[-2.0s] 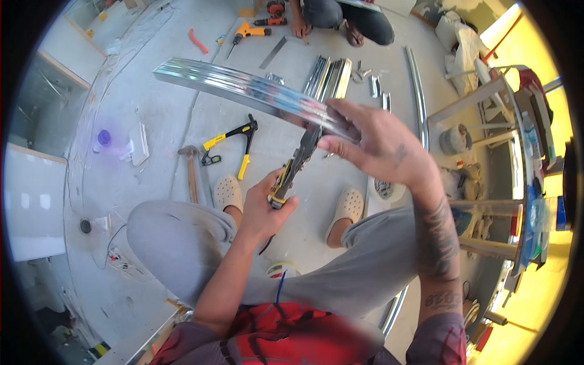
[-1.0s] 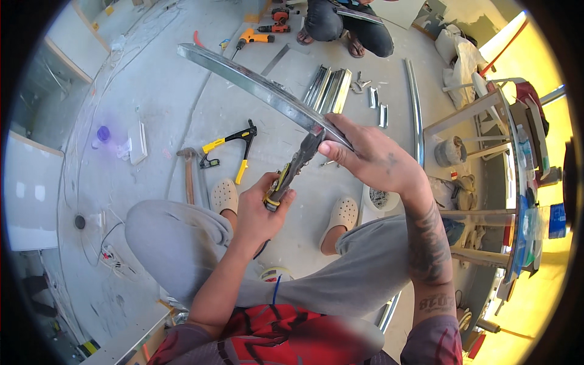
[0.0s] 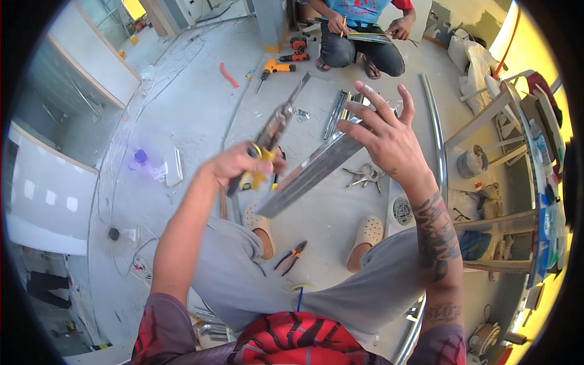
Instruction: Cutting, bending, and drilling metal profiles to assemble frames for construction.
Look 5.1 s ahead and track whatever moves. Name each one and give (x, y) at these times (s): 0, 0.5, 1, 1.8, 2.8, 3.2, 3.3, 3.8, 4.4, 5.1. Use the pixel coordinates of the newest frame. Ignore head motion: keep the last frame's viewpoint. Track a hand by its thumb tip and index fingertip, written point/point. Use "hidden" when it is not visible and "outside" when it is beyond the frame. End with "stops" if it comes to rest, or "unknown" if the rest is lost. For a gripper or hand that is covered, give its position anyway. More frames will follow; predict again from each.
silver metal channel profile: (313, 167) (312, 119) (305, 147) (310, 121) (293, 138) (291, 140) (291, 140) (292, 139) (292, 140) (293, 130)
yellow-handled tin snips: (266, 139) (292, 139) (253, 144) (302, 197) (311, 190) stops
left hand: (272, 171)/(275, 155) (324, 162)/(316, 146) (256, 126)/(272, 132) (301, 214)/(299, 194) (315, 209)/(314, 184) (313, 211)/(310, 184) (313, 210)/(309, 183) (312, 210)/(311, 182) (309, 204)/(310, 186) (317, 204)/(305, 188)
right hand: (365, 128)/(344, 123) (323, 144)/(340, 112) (308, 180)/(301, 146) (357, 155)/(366, 126) (339, 166)/(355, 143) (338, 168)/(356, 144) (338, 168)/(356, 144) (339, 168)/(358, 146) (337, 170)/(351, 161) (340, 164)/(345, 149)

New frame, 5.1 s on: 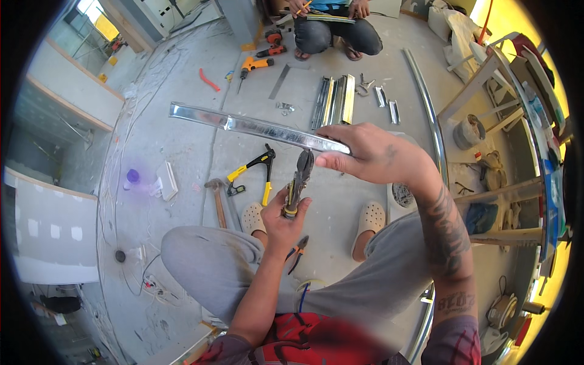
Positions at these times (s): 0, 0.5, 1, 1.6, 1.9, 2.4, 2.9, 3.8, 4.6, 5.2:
silver metal channel profile: (265, 129) (270, 132) (269, 138) (265, 141) (268, 125) (327, 155) (286, 139) (293, 143) stops
yellow-handled tin snips: (298, 182) (303, 185) (304, 188) (304, 191) (304, 185) (212, 170) (249, 144) (303, 196) (309, 192) (310, 191)
left hand: (308, 200)/(294, 184) (311, 202)/(300, 183) (314, 203)/(303, 182) (314, 203)/(304, 179) (311, 200)/(302, 187) (222, 179)/(229, 161) (293, 162)/(281, 132) (312, 210)/(304, 189) (319, 211)/(310, 185) (318, 211)/(313, 192)
right hand: (318, 158)/(326, 139) (322, 169)/(323, 147) (320, 176)/(321, 151) (319, 179)/(319, 156) (318, 169)/(318, 140) (345, 122)/(327, 114) (294, 148)/(298, 112) (327, 161)/(335, 141) (325, 167)/(334, 136) (323, 164)/(337, 136)

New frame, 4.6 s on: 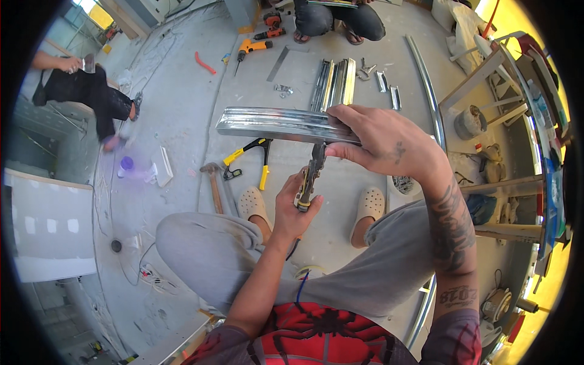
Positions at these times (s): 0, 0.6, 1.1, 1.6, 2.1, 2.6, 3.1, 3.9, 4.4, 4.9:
silver metal channel profile: (297, 126) (298, 124) (299, 128) (299, 131) (298, 124) (317, 113) (306, 132) (303, 135) (305, 121) (337, 111)
yellow-handled tin snips: (310, 176) (312, 175) (312, 176) (313, 177) (309, 175) (293, 168) (300, 173) (301, 175) (301, 170) (292, 179)
left hand: (320, 196)/(312, 169) (320, 196)/(314, 176) (318, 194)/(313, 177) (316, 189)/(312, 177) (315, 187)/(306, 172) (303, 188)/(293, 172) (308, 192)/(303, 175) (308, 193)/(303, 173) (311, 187)/(305, 173) (304, 189)/(299, 181)
right hand: (331, 150)/(341, 117) (330, 147)/(343, 118) (333, 152)/(338, 127) (330, 152)/(343, 152) (327, 150)/(343, 145) (353, 142)/(355, 113) (341, 147)/(341, 136) (340, 148)/(342, 148) (339, 141)/(334, 130) (354, 104)/(338, 133)

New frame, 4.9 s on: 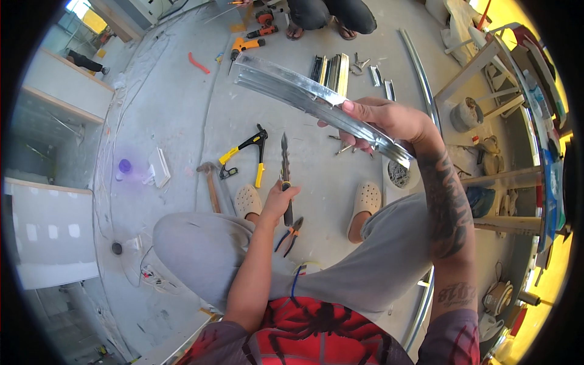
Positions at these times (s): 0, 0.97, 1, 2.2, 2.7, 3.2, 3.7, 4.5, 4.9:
silver metal channel profile: (324, 105) (334, 166) (332, 166) (321, 154) (313, 165) (302, 164) (261, 172) stops
yellow-handled tin snips: (286, 175) (275, 179) (275, 179) (308, 187) (301, 181) stops
yellow and black rivet gun: (253, 146) (253, 146) (253, 146) (253, 146) (253, 146) (260, 132) (264, 110) stops
wooden-handled claw hammer: (211, 184) (211, 184) (211, 184) (211, 184) (211, 184) (211, 184) (211, 184) (219, 186) (230, 177)
combination square with black head: (225, 182) (225, 182) (225, 182) (225, 182) (225, 182) (225, 182) (227, 186) (229, 215) (229, 215)
left hand: (298, 185)/(293, 177) (327, 181)/(328, 178) (324, 181)/(326, 180) (297, 201)/(288, 189) (224, 149)/(218, 144) (259, 160)/(258, 152) (237, 186)/(238, 181) (226, 193)/(225, 198) (243, 185)/(242, 188)
right hand: (340, 97)/(327, 128) (347, 148)/(338, 139) (342, 149)/(334, 139) (323, 146)/(311, 157) (311, 163)/(307, 166) (302, 162)/(298, 166) (262, 172)/(265, 170) (264, 180)/(268, 173) (258, 178)/(263, 171)

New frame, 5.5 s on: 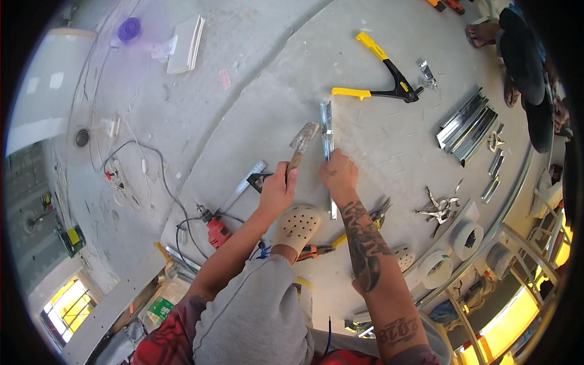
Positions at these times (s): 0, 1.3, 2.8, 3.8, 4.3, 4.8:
silver metal channel profile: (328, 155) (329, 155) (335, 158) (344, 163) stops
wooden-handled claw hammer: (294, 162) (299, 155) (295, 163) (283, 188) (284, 194) (284, 187)
left hand: (296, 168)/(289, 165) (304, 159)/(294, 159) (296, 173)/(289, 171) (284, 199)/(279, 198) stops
right hand: (326, 160)/(334, 159) (325, 157)/(334, 156) (333, 169)/(335, 155) (336, 173)/(332, 169) stops

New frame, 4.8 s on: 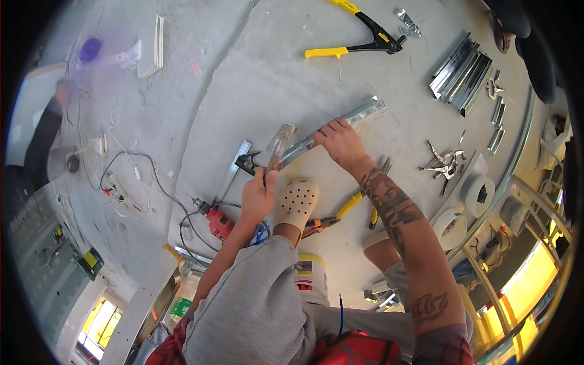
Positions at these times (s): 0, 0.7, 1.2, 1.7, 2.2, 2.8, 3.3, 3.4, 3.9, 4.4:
silver metal channel profile: (328, 130) (329, 130) (353, 139) (539, 285) hidden (508, 299) (512, 287) (512, 283) (516, 277) (514, 261)
wooden-handled claw hammer: (273, 164) (273, 164) (235, 159) (252, 273) hidden hidden hidden hidden hidden hidden
left hand: (275, 174)/(267, 175) (275, 173)/(266, 177) (245, 170)/(233, 162) (271, 123)/(294, 49) unknown
right hand: (322, 139)/(319, 137) (323, 137)/(319, 136) (351, 148)/(347, 142) (522, 286)/(539, 288) unknown

